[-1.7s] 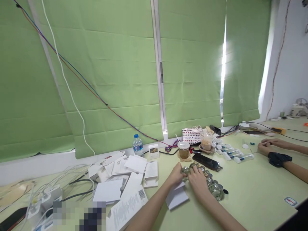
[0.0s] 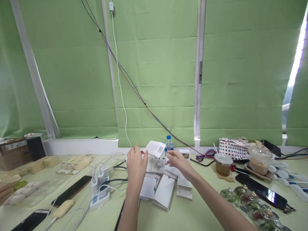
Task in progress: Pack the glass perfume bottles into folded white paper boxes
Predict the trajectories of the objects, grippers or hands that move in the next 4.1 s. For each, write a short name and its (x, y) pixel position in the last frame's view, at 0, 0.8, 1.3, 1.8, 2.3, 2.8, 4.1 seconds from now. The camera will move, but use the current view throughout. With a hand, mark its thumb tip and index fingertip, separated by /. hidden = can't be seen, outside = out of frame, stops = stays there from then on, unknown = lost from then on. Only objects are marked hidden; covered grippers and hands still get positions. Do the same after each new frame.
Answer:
white folded paper insert: hidden hidden hidden hidden hidden (224, 217) (209, 213)
white paper box with yellow flower picture: (185, 155) (190, 151) (215, 224) (216, 224) (211, 208) (212, 210) (182, 164)
white paper box with green flower picture: (184, 186) (186, 177) (192, 173) stops
flattened white paper box with barcode: (154, 151) (156, 164) stops
left hand: (145, 151)/(140, 145) (195, 204)/(195, 194) outside/(222, 203) outside/(226, 212) outside/(212, 198) outside/(216, 202) (192, 182)/(184, 155)
right hand: (168, 155)/(166, 154) (191, 155)/(190, 151) (231, 223)/(213, 213) (229, 217)/(218, 212) outside/(224, 226) (233, 219)/(226, 216) (228, 228)/(212, 209)

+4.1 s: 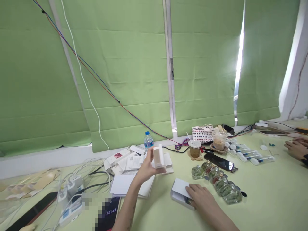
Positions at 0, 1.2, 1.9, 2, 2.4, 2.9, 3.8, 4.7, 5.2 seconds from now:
round glass perfume bottle with gold label: hidden hidden (191, 197) (191, 197) (193, 200) (182, 191) (200, 177) (199, 177) (200, 182)
white folded paper insert: (182, 193) (184, 194) (186, 187) (186, 187) (189, 195) (189, 199) (189, 199) (189, 199) (185, 215)
white paper box with yellow flower picture: (158, 157) (144, 138) (130, 153) stops
left hand: (165, 171)/(159, 149) (140, 152)/(136, 151) (184, 197)/(188, 188) (187, 204)/(193, 188) (192, 217)/(195, 191) (180, 208)/(186, 185) (212, 188)/(201, 171) (196, 181)/(192, 171) (178, 200)/(179, 189)
right hand: (197, 200)/(186, 189) (153, 151)/(152, 148) (196, 174)/(190, 175) (198, 179)/(193, 181) (205, 205)/(201, 206) (198, 206)/(193, 203) (220, 202)/(213, 199) (215, 181)/(208, 179) (191, 203)/(191, 202)

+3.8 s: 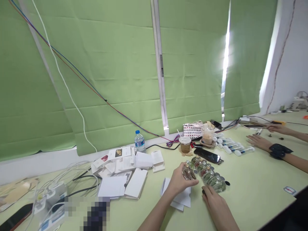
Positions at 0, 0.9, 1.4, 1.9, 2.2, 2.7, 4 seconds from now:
white folded paper insert: (177, 196) (177, 196) (175, 210) (120, 154) (124, 162) stops
left hand: (199, 182)/(189, 167) (186, 177)/(182, 168) (168, 197)/(169, 187) outside/(181, 228) (165, 213)/(161, 207) (160, 200)/(160, 204) (157, 194)/(158, 187)
right hand: (207, 194)/(201, 193) (203, 175)/(196, 173) (180, 198)/(180, 197) (135, 166)/(136, 160) (156, 193)/(153, 192) (163, 203)/(158, 207) (163, 193)/(158, 178)

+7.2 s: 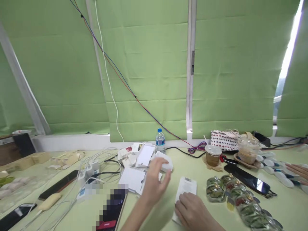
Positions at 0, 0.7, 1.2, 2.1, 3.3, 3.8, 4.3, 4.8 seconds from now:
white folded paper insert: (165, 160) (165, 160) (159, 164) (180, 167) (196, 184) stops
white paper box with green flower picture: (185, 196) (179, 211) (178, 203) (179, 211) (171, 207) (165, 212) (169, 179) (172, 178)
left hand: (172, 174)/(171, 169) (168, 182)/(166, 195) (189, 216)/(181, 217) (172, 191)/(173, 198) (162, 182)/(159, 183) unknown
right hand: (178, 206)/(179, 208) (183, 189)/(178, 183) (168, 168)/(165, 163) (189, 163)/(190, 156) (182, 199)/(172, 190) (181, 201)/(177, 187) (183, 190)/(181, 189) (182, 185)/(181, 192)

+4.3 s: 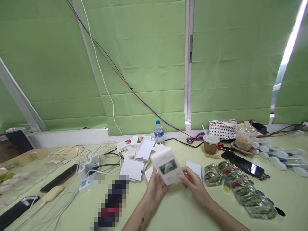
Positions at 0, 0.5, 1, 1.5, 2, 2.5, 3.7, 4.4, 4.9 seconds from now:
left hand: (156, 164)/(167, 171) (166, 171)/(157, 158) (168, 178)/(168, 164) (171, 180)/(167, 165) (170, 177)/(167, 166) (174, 181)/(170, 169) (177, 187)/(171, 172) (177, 186)/(169, 172) (177, 185)/(171, 165)
right hand: (180, 177)/(179, 177) (180, 173)/(180, 179) (183, 173)/(178, 160) (186, 175)/(179, 160) (183, 173)/(185, 172) (184, 173)/(186, 177) (184, 174)/(179, 164) (184, 173)/(186, 174) (185, 172)/(186, 171)

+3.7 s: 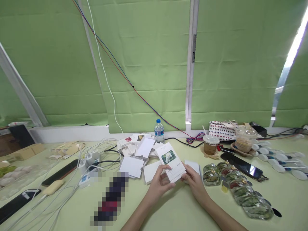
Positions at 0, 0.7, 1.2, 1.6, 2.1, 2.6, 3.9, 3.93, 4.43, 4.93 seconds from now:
white paper box with green flower picture: (171, 163) (170, 163) (171, 162) (171, 163) (172, 165) (177, 176) (173, 179) (174, 179) (172, 174) (167, 171)
left hand: (175, 184)/(170, 170) (176, 184)/(168, 170) (176, 183)/(170, 164) (175, 182)/(171, 165) (168, 174)/(163, 156) (176, 187)/(172, 169) (174, 184)/(167, 168) (174, 185)/(167, 168) (167, 177)/(164, 165) (165, 175)/(155, 160)
right hand: (182, 172)/(178, 162) (183, 171)/(184, 173) (184, 170)/(185, 170) (184, 171)/(188, 170) (181, 175)/(180, 159) (190, 172)/(182, 161) (182, 182)/(174, 171) (183, 182)/(174, 172) (180, 183)/(182, 165) (192, 173)/(189, 175)

